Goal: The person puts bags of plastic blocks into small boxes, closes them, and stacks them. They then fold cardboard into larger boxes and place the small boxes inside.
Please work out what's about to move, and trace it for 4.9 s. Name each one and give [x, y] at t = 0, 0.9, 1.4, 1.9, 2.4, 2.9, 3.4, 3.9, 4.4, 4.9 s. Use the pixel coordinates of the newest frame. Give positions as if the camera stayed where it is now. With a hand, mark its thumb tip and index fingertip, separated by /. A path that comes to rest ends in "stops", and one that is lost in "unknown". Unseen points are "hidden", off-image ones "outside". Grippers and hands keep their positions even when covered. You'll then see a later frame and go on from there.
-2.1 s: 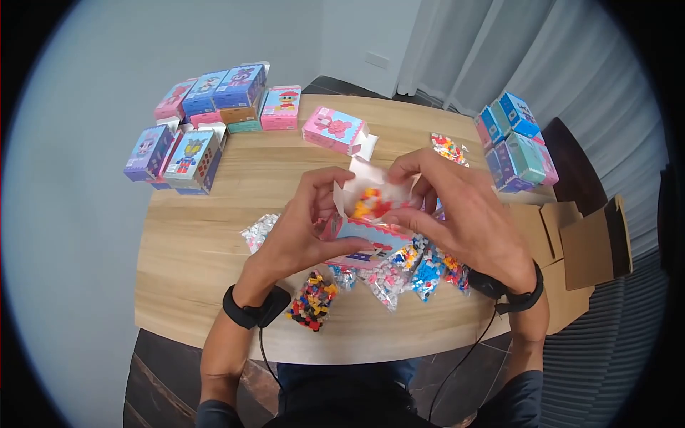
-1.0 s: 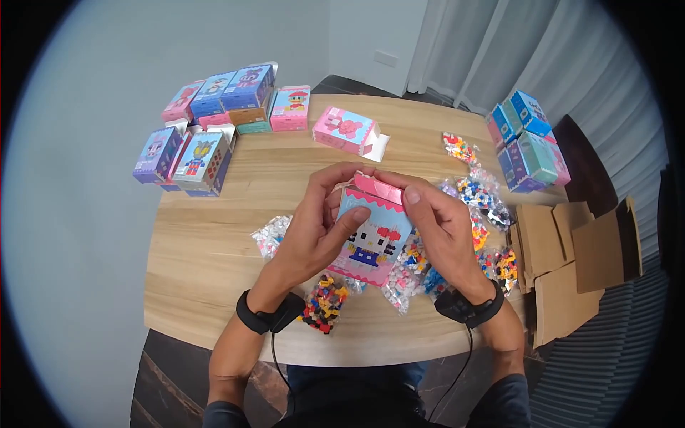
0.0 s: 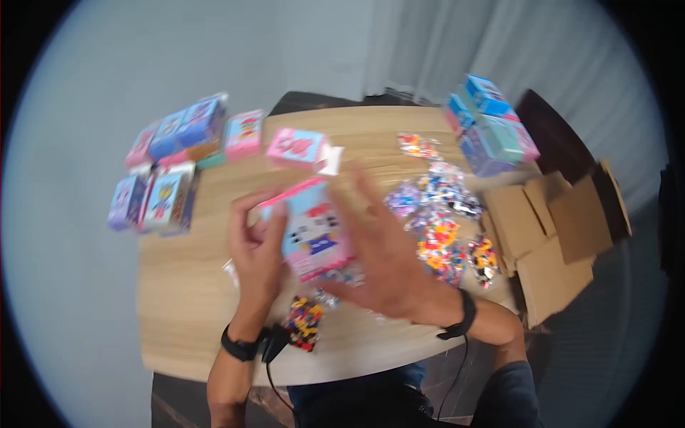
pink Hello Kitty box: [311, 230] [533, 68] [510, 93] [511, 103] stops
gray and blue robot box: [168, 199] [168, 199] [168, 199] [168, 199] [191, 193] [318, 242] [297, 259] [301, 250] [306, 260] [304, 257]
bag of red, yellow and white blocks: [418, 146] [418, 146] [418, 146] [418, 146] [418, 146] [418, 146] [418, 146] [412, 134] [298, 229] [291, 245]
left hand: [282, 209]/[270, 193] [298, 219]/[296, 188] [322, 224]/[325, 210] [276, 209]/[268, 175] [200, 217]/[176, 189] [336, 273]/[279, 205] [302, 270]/[258, 234] [306, 277]/[277, 224] [310, 278]/[261, 226] [310, 274]/[242, 213]
right hand: [321, 279]/[329, 187] [525, 82]/[525, 65] [508, 99]/[509, 94] [526, 81]/[527, 78] [437, 238]/[424, 214] [341, 240]/[332, 182] [351, 254]/[325, 203] [415, 141]/[404, 128] [327, 242]/[304, 192] [336, 264]/[306, 230]

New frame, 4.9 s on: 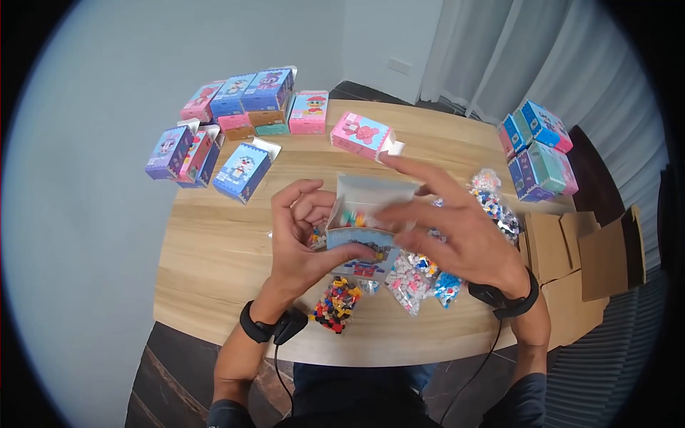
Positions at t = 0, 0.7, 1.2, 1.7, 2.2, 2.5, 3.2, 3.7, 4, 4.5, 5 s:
gray and blue robot box: [364, 235] [364, 259] [385, 225] [373, 218] [375, 219] [370, 219] [582, 138] [569, 162] [573, 168] stops
pink bear box: [362, 136] [362, 136] [362, 136] [362, 136] [362, 136] [362, 136] [362, 136] [362, 136] [362, 136] [365, 161] [394, 215]
left hand: [369, 253]/[317, 179] [366, 249]/[349, 201] [394, 273]/[361, 193] [368, 249]/[349, 183] [370, 255]/[356, 184] [366, 258]/[352, 184] [366, 245]/[358, 184] [362, 239]/[374, 194] [325, 204]/[315, 162] [348, 199]/[326, 139] [398, 247]/[383, 192]
right hand: [402, 245]/[385, 206] [393, 249]/[385, 195] [419, 212]/[414, 169] [424, 205]/[412, 161] [418, 202]/[402, 165] [393, 227]/[405, 163] [574, 150]/[596, 138] [563, 161]/[583, 163] [494, 169]/[499, 144] [389, 171]/[372, 136] [450, 235]/[436, 201]

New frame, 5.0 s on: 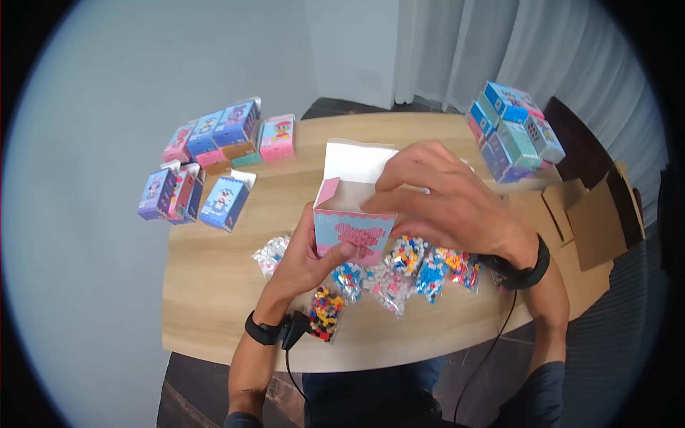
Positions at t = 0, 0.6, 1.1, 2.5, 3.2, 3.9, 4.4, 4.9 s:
pink bear box: [353, 223] [349, 223] [360, 231] [346, 251] [339, 252] [496, 102] [530, 135] [530, 136]
bag of purple blocks: [423, 201] [423, 201] [419, 156] hidden hidden hidden hidden hidden
left hand: [359, 251]/[342, 202] [339, 246]/[319, 211] [347, 253]/[332, 207] [351, 241]/[321, 189] [316, 216]/[326, 202] [320, 216]/[313, 189] [332, 220]/[332, 204] [240, 199]/[209, 171]
right hand: [402, 232]/[373, 203] [417, 194]/[401, 171] [432, 169]/[436, 139] [362, 213]/[352, 186] [353, 233]/[343, 199] [489, 136]/[510, 95] [520, 140]/[530, 123] [496, 154]/[504, 123]

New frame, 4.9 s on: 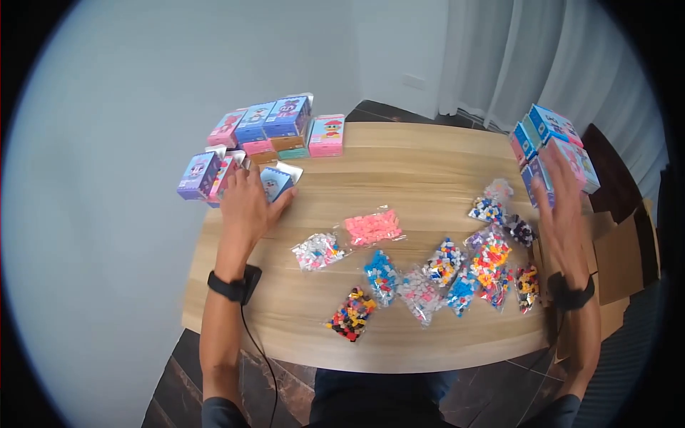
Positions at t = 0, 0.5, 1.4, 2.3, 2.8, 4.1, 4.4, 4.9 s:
blue Doraemon box: [276, 183] [378, 189] [385, 209] [402, 233] [395, 233] [383, 221] [471, 126] [502, 141]
bag of white and pink blocks: [498, 192] [498, 192] hidden [417, 198] hidden hidden hidden hidden
left hand: [287, 191]/[259, 160] [384, 217]/[347, 157] [391, 232]/[356, 182] [402, 254]/[377, 190] [399, 251]/[370, 186] [348, 204]/[348, 197] [372, 210]/[366, 188] [369, 212]/[372, 196]
right hand: [538, 179]/[548, 150] [411, 209]/[441, 157] [474, 169]/[492, 149] [437, 205]/[430, 161] [423, 221]/[409, 195] [387, 265]/[392, 211] [466, 158]/[480, 117] [500, 162]/[503, 147]

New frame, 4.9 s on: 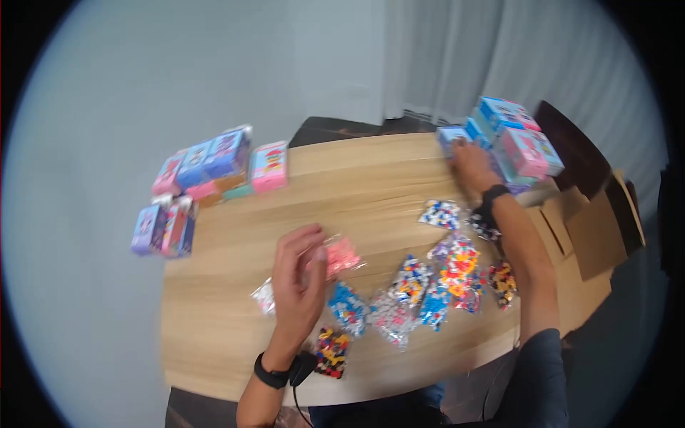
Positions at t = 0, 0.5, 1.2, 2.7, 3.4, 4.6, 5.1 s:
purple rabbit box: [149, 229] [150, 222] [326, 261] [322, 273] [337, 292] [323, 293] [332, 297]
bag of coral pink blocks: [340, 256] [340, 256] hidden [338, 227] hidden hidden hidden
left hand: [321, 252]/[321, 235] [162, 212]/[120, 198] [346, 289]/[282, 233] [323, 291]/[289, 236] [335, 296]/[308, 244] [311, 274]/[303, 233] [319, 276]/[308, 250]
right hand: [454, 162]/[456, 146] [455, 217]/[451, 190] [346, 278]/[331, 187] [376, 216]/[323, 205] [337, 250]/[321, 231] [339, 257]/[324, 243] [338, 281]/[325, 249]

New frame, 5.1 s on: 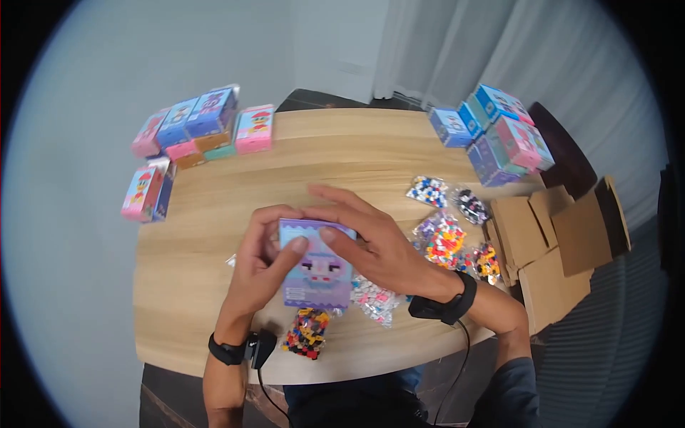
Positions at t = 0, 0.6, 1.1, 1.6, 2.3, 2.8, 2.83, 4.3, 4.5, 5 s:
purple rabbit box: [318, 264] [451, 134] [463, 154] [459, 161] stops
pink duck box: [142, 193] [142, 193] [142, 193] [152, 190] [287, 219] [225, 192] [226, 193] [292, 245] [296, 249] [298, 251]
bag of white, pink and blue blocks: [232, 268] [232, 268] [232, 268] [232, 268] [248, 262] [258, 259] [258, 258] hidden hidden hidden
left hand: [303, 241]/[293, 212] [285, 221]/[274, 188] [271, 217]/[266, 192] [158, 204]/[130, 184] [305, 247]/[277, 172] [253, 214]/[179, 164] [253, 214]/[180, 165] [320, 257]/[265, 198] [309, 245]/[256, 191] [270, 226]/[272, 194]
right hand: [325, 246]/[311, 210] [449, 165]/[460, 132] [463, 178]/[467, 164] [437, 217]/[437, 197] [322, 209]/[285, 180] [269, 258]/[261, 224] [270, 260]/[260, 228] [303, 197]/[290, 181] [307, 199]/[292, 188] [316, 204]/[297, 188]

